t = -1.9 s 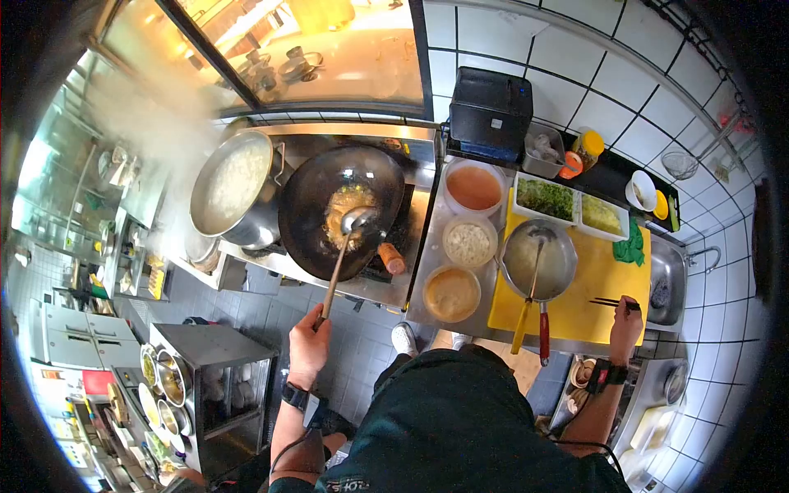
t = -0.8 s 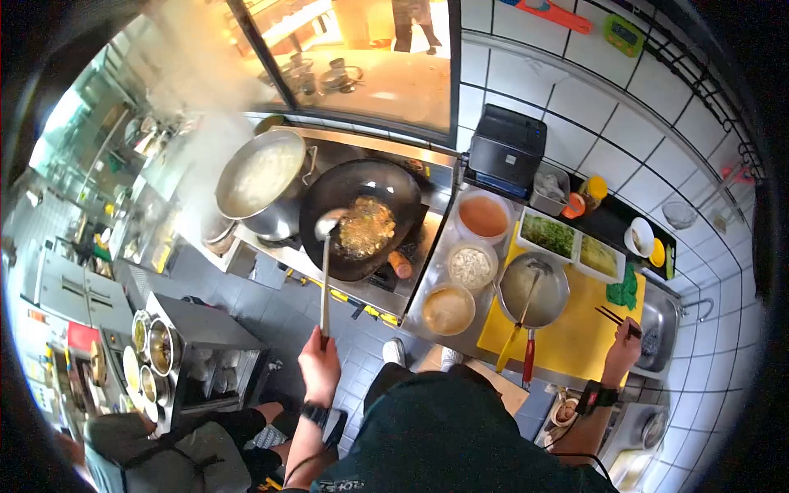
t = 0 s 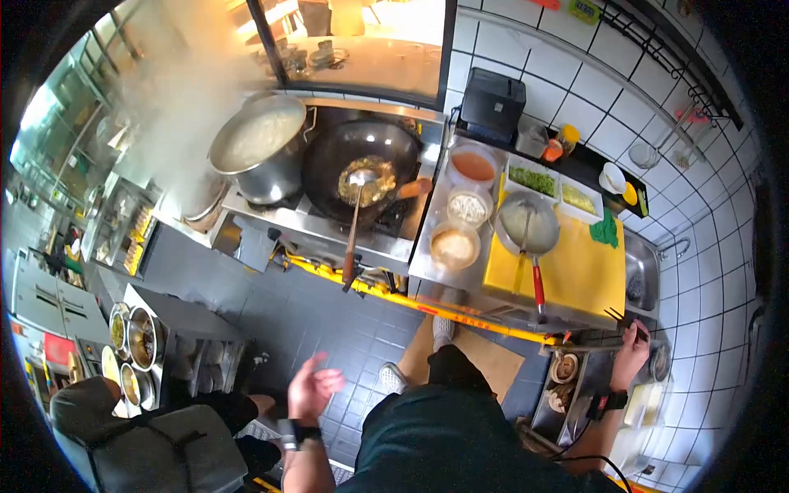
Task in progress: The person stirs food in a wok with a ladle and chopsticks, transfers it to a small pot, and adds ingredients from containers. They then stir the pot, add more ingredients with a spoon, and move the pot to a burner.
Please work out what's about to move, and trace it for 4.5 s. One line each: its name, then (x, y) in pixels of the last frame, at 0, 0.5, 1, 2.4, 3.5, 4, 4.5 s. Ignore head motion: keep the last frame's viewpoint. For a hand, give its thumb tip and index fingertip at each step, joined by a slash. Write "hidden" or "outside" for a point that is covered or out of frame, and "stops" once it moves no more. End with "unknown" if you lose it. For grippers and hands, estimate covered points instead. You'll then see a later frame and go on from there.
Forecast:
steel ladle with wooden grip: (355, 217) (355, 217) (355, 217) (355, 217) (359, 188) (337, 182) (322, 203)
pair of dark chopsticks: (626, 323) (626, 366) hidden hidden (542, 155) (450, 126) (382, 133)
left hand: (308, 362)/(324, 357) (347, 365)/(349, 365) (348, 326)/(347, 322) (350, 266)/(348, 263) (331, 234)/(338, 213) (347, 251)/(334, 239) (338, 277)/(322, 264)
right hand: (635, 327)/(635, 326) (624, 364)/(627, 371) (558, 441)/(558, 442) (513, 481)/(508, 482) (561, 159)/(555, 153) (453, 125)/(453, 123) (387, 132)/(383, 131)

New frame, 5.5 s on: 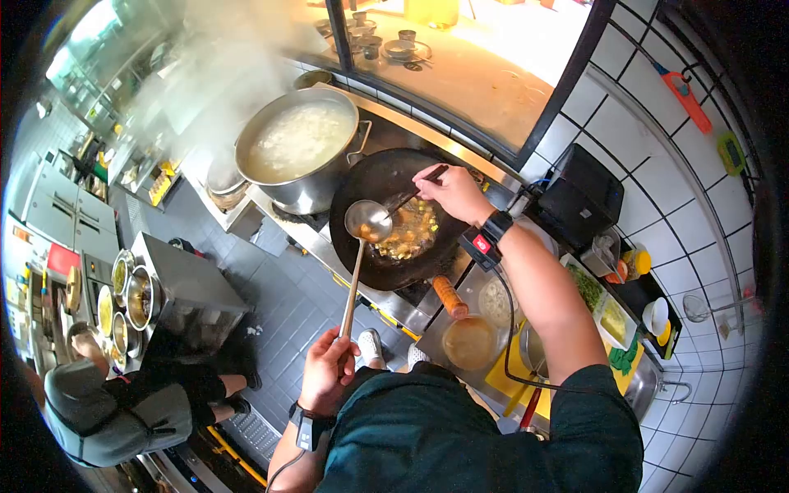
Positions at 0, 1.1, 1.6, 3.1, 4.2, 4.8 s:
pair of dark chopsticks: (414, 192) (433, 201) (415, 197) (409, 198) (431, 206) (431, 205)
right hand: (419, 185)/(416, 185) (434, 202)/(430, 198) (423, 187)/(419, 186) (415, 191)/(410, 190) (431, 203)/(428, 201) (432, 202)/(432, 202)

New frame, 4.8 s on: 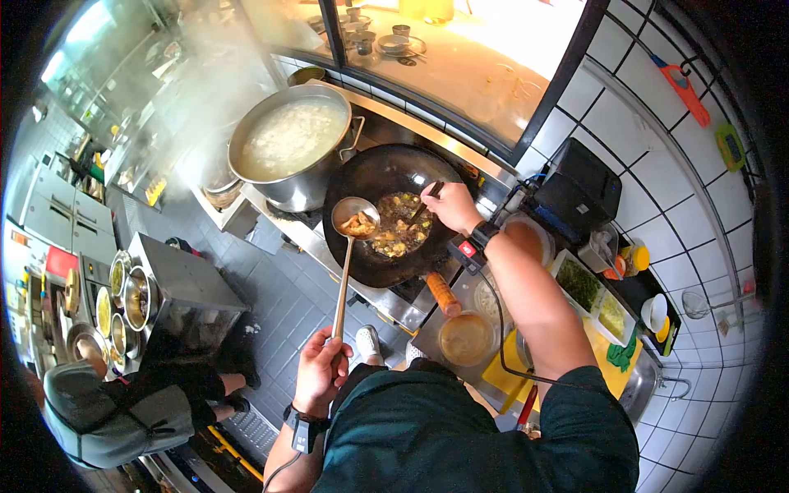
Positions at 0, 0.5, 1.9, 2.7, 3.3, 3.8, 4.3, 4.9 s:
steel ladle with wooden grip: (348, 263) (355, 263) (341, 248) (543, 364) (560, 360) (364, 262) (377, 257) (370, 261)
pair of dark chopsticks: (424, 201) (417, 197) (512, 209) outside (543, 486) (536, 463) (527, 468) (527, 467)
left hand: (336, 339)/(340, 329) (337, 337)/(343, 328) (298, 306)/(309, 303) (473, 406)/(479, 394) (471, 423)/(484, 401) (339, 345)/(344, 335) (352, 311)/(356, 315) (346, 306)/(348, 310)
right hand: (425, 198)/(425, 199) (429, 180)/(426, 178) (556, 222)/(551, 212) outside (559, 478)/(556, 474) (545, 458)/(542, 455) (535, 460)/(529, 461) (533, 460)/(530, 461)

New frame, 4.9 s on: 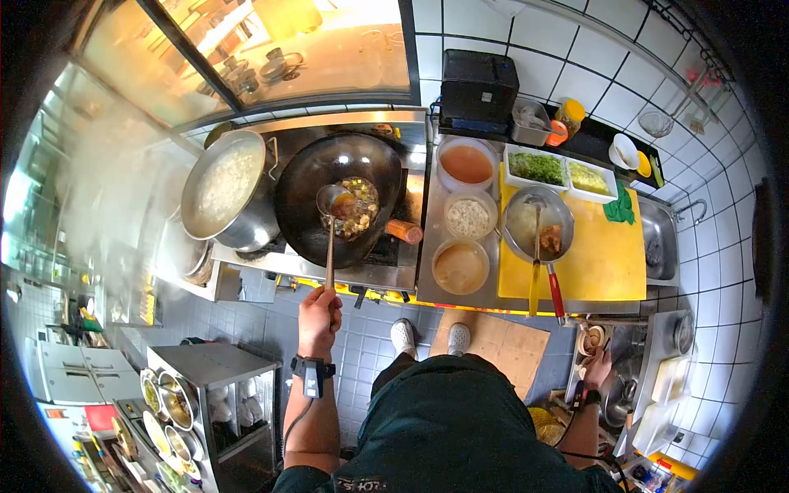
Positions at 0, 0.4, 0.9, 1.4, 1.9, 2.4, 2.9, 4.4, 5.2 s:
steel ladle with wooden grip: (330, 240) (325, 244) (317, 244) (477, 218) (541, 228) (538, 228) (518, 222) (336, 246) (299, 328)
pair of dark chopsticks: (597, 357) (596, 353) (594, 332) (564, 301) (555, 291) (559, 289) (579, 298) (595, 355) (574, 303)
black wok with wooden handle: (339, 201) (339, 201) (339, 201) (339, 201) (339, 201) (339, 201) (339, 201) (339, 202) (312, 261)
steel saucepan with red handle: (538, 224) (538, 224) (538, 224) (534, 224) (531, 224) (531, 223) (548, 223) (573, 251) (493, 199)
yellow-handled ladle: (536, 259) (536, 259) (536, 259) (536, 259) (536, 259) (539, 259) (555, 261) (573, 297) (515, 245)
left hand: (331, 289)/(335, 292) (323, 293)/(327, 299) (308, 309)/(317, 304) (436, 321)/(450, 310) (515, 307)/(514, 302) (511, 313)/(507, 296) (471, 335)/(469, 304) (400, 214)/(400, 226) (377, 329)/(381, 333)
right hand: (598, 347)/(596, 350) (599, 342)/(595, 348) (592, 325)/(586, 328) (557, 298)/(560, 292) (547, 295)/(550, 298) (551, 296)/(554, 298) (565, 298)/(569, 302) (582, 342)/(584, 344) (553, 281)/(555, 283)

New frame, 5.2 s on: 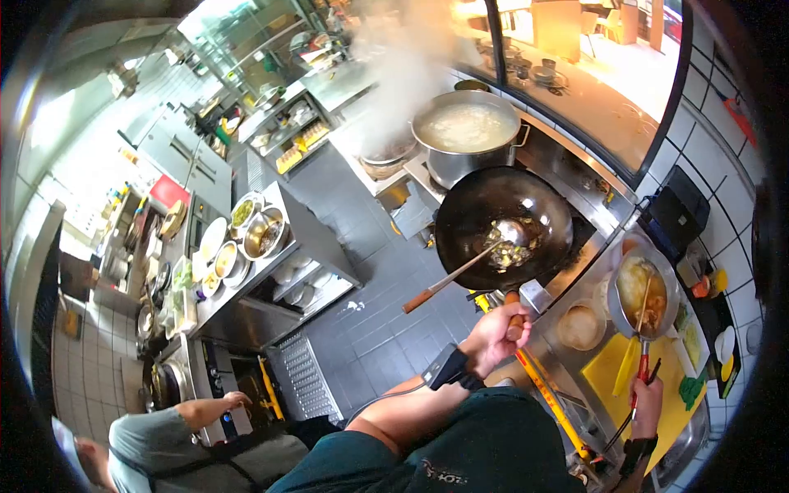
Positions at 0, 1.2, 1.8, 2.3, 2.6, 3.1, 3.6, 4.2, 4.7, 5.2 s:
steel ladle with wooden grip: (475, 260) (363, 286) (401, 276) (424, 277) hidden hidden hidden hidden hidden hidden
pair of dark chopsticks: (635, 407) (533, 312) (609, 345) outside outside (690, 375) (701, 317) stops
black wok with wooden handle: (504, 229) (387, 266) (425, 258) hidden hidden hidden hidden hidden hidden hidden
steel saucepan with red handle: (642, 293) (548, 215) stops
yellow-handled ladle: (639, 330) (535, 234) stops
left hand: (526, 307)/(525, 313) (377, 332)/(377, 337) (421, 309)/(421, 312) (454, 291)/(455, 292) (467, 293)/(467, 295) (456, 285)/(453, 282) (481, 268)/(494, 243) (536, 281)/(542, 268) (474, 293)/(475, 295) (485, 275)/(488, 274)
right hand: (637, 379)/(637, 381) (533, 270)/(533, 276) (600, 334)/(600, 346) outside outside (689, 385)/(692, 382) (698, 334)/(704, 310) (634, 436)/(654, 419) (564, 485)/(582, 482) outside

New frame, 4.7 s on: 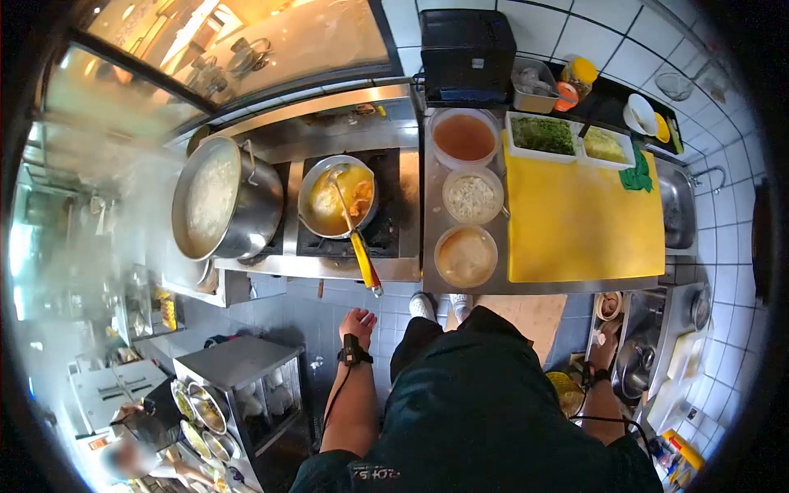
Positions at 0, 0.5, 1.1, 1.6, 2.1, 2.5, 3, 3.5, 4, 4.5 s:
round tub of dark brown sauce: (608, 303) (608, 303) (608, 303) (608, 303) (608, 303) (606, 308) (608, 309) (613, 338) (602, 264) (577, 220)
sauce-coated spoon: hidden hidden hidden hidden (590, 304) (591, 304) (592, 304) (600, 345) (589, 267) (571, 223)
left hand: (355, 309)/(360, 306) (353, 275)/(356, 269) (380, 288)/(389, 299) (580, 264)/(583, 244) (580, 246)/(573, 227) (593, 253)/(585, 231) (578, 257)/(580, 233) (581, 254)/(584, 232) (576, 245)/(567, 252) (560, 252)/(549, 250)
right hand: (598, 342)/(611, 326) (560, 426)/(573, 422) (529, 452)/(541, 450) (564, 374)/(563, 369) (588, 323)/(585, 322) (599, 314)/(596, 311) (601, 324)/(599, 322) (611, 354)/(610, 351) (612, 285)/(615, 276) (599, 273)/(598, 270)

